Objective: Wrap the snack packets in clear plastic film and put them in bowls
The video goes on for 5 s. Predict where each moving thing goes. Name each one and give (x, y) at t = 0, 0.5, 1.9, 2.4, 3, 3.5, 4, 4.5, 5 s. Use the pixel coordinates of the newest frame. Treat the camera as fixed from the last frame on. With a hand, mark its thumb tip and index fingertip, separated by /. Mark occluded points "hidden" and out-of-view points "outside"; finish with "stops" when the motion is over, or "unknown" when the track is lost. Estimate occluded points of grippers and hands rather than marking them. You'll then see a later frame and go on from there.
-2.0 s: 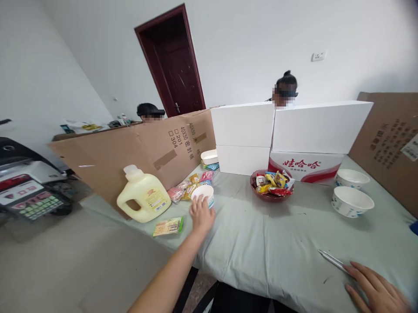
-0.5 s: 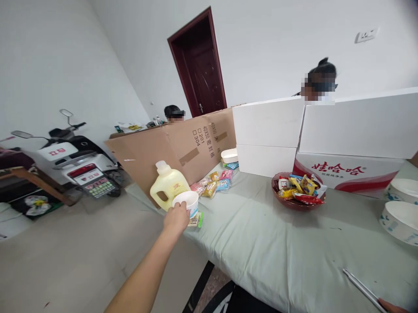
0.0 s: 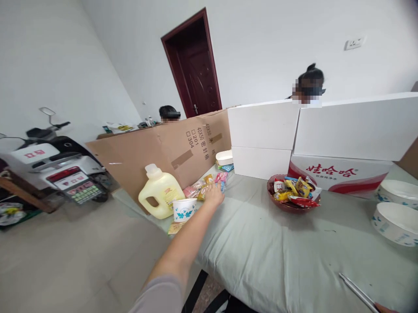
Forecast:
blue snack packet: (221, 186) (256, 203) (312, 285) (308, 278) (297, 273) (299, 271) (296, 274) (290, 259) (282, 186)
clear plastic film: (221, 186) (255, 204) (307, 279) (313, 277) (292, 268) (299, 269) (294, 276) (291, 271) (280, 258)
left hand: (223, 194)/(219, 182) (254, 208)/(254, 200) (304, 297)/(301, 257) (293, 269)/(297, 269) (266, 263)/(265, 261) (289, 259)/(291, 245) outside (280, 263)/(287, 244) (282, 187)/(277, 184)

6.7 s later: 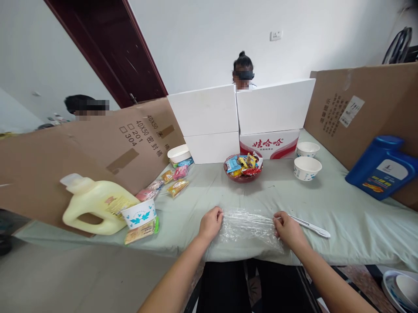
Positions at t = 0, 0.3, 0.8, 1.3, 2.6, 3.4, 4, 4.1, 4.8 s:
left hand: (221, 214)/(223, 214) (221, 215)/(222, 211) (220, 215)/(221, 207) (262, 242)/(263, 220) (215, 220)/(216, 222) (214, 219)/(215, 218) (265, 240)/(265, 222) (265, 242)/(265, 222) (266, 246)/(265, 220)
right hand: (275, 219)/(272, 218) (275, 216)/(275, 212) (278, 222)/(279, 211) (277, 238)/(284, 219) (278, 226)/(272, 219) (277, 226)/(273, 220) (277, 230)/(272, 221) (278, 232)/(275, 221) (291, 220)/(285, 216)

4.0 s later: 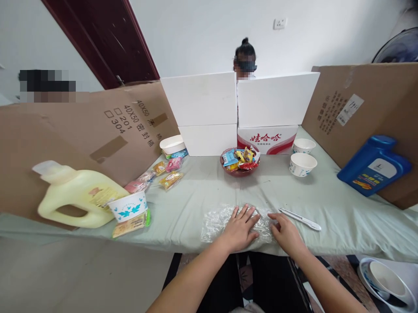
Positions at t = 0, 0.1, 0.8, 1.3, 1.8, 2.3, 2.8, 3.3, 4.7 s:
clear plastic film: (238, 225) (239, 225) (245, 226) (241, 223) (251, 212) (238, 213) (245, 214) (251, 228) (248, 215)
left hand: (260, 234)/(261, 216) (260, 235)/(261, 216) (261, 239)/(260, 214) (259, 235)/(257, 210) (261, 229)/(256, 203) (217, 215)/(212, 200) (228, 243)/(232, 222) (214, 240)/(219, 242) (253, 231)/(250, 210)
right hand: (272, 223)/(267, 215) (273, 226)/(270, 215) (286, 214)/(280, 210) (268, 202)/(268, 204) (264, 206)/(262, 198) (258, 214)/(254, 201) (265, 220)/(262, 205) (289, 247)/(281, 243) (278, 208)/(281, 211)

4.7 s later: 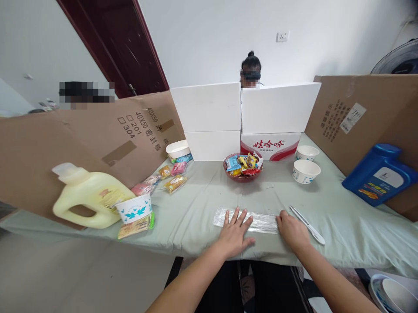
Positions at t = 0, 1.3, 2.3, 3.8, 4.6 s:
white paper bowl with blue pattern: (135, 209) (135, 209) (135, 209) (161, 193) (161, 192)
clear plastic film: (250, 222) (265, 242) (253, 219) (251, 221) (255, 229)
left hand: (255, 238)/(253, 216) (249, 227)/(253, 219) (250, 235)/(254, 227) (157, 202)/(156, 198) (246, 243)/(250, 245)
right hand: (281, 216)/(284, 219) (292, 279)/(281, 278) (252, 203)/(249, 199) (247, 221)/(244, 207) (264, 256)/(256, 238)

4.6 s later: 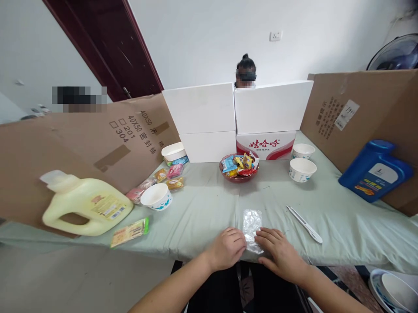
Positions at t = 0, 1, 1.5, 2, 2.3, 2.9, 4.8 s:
clear plastic film: (252, 230) (256, 217) (260, 218) (257, 215) (257, 217) (262, 220) hidden
left hand: (243, 246)/(247, 248) (249, 221)/(252, 212) (254, 220)/(255, 220) (255, 218)/(252, 218) (237, 216)/(241, 214) (239, 217)/(241, 221) (186, 179)/(180, 176)
right hand: (262, 258)/(254, 239) (263, 220)/(263, 210) (267, 218)/(266, 211) (258, 222)/(258, 210) (248, 236)/(251, 214) (267, 215)/(261, 213) (290, 231)/(289, 220)

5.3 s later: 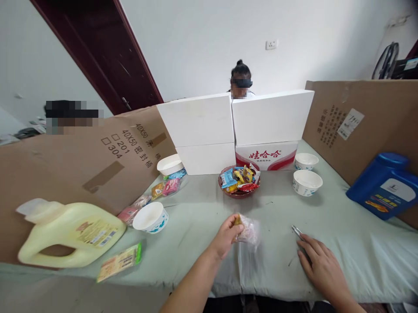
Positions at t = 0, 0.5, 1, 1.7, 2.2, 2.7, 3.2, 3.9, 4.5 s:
yellow snack packet: (245, 229) (243, 232) (242, 230) (244, 236) (244, 238) (245, 236) (245, 238) (252, 171) (243, 174)
clear plastic film: (248, 231) (245, 233) (242, 230) (244, 237) (247, 237) (246, 232) (245, 245) (230, 237) (242, 238)
left hand: (243, 227)/(245, 223) (234, 238)/(235, 229) (239, 243)/(241, 235) (238, 242)/(242, 238) (212, 235)/(206, 231) (233, 236)/(238, 225) (233, 277)/(235, 278) (240, 261)/(243, 255) (241, 263)/(243, 256)
right hand: (298, 252)/(296, 243) (304, 247)/(302, 237) (254, 239)/(244, 236) (246, 252)/(247, 227) (286, 241)/(285, 234) (262, 234)/(254, 226) (265, 244)/(261, 244) (255, 180)/(258, 168) (248, 270)/(243, 256)

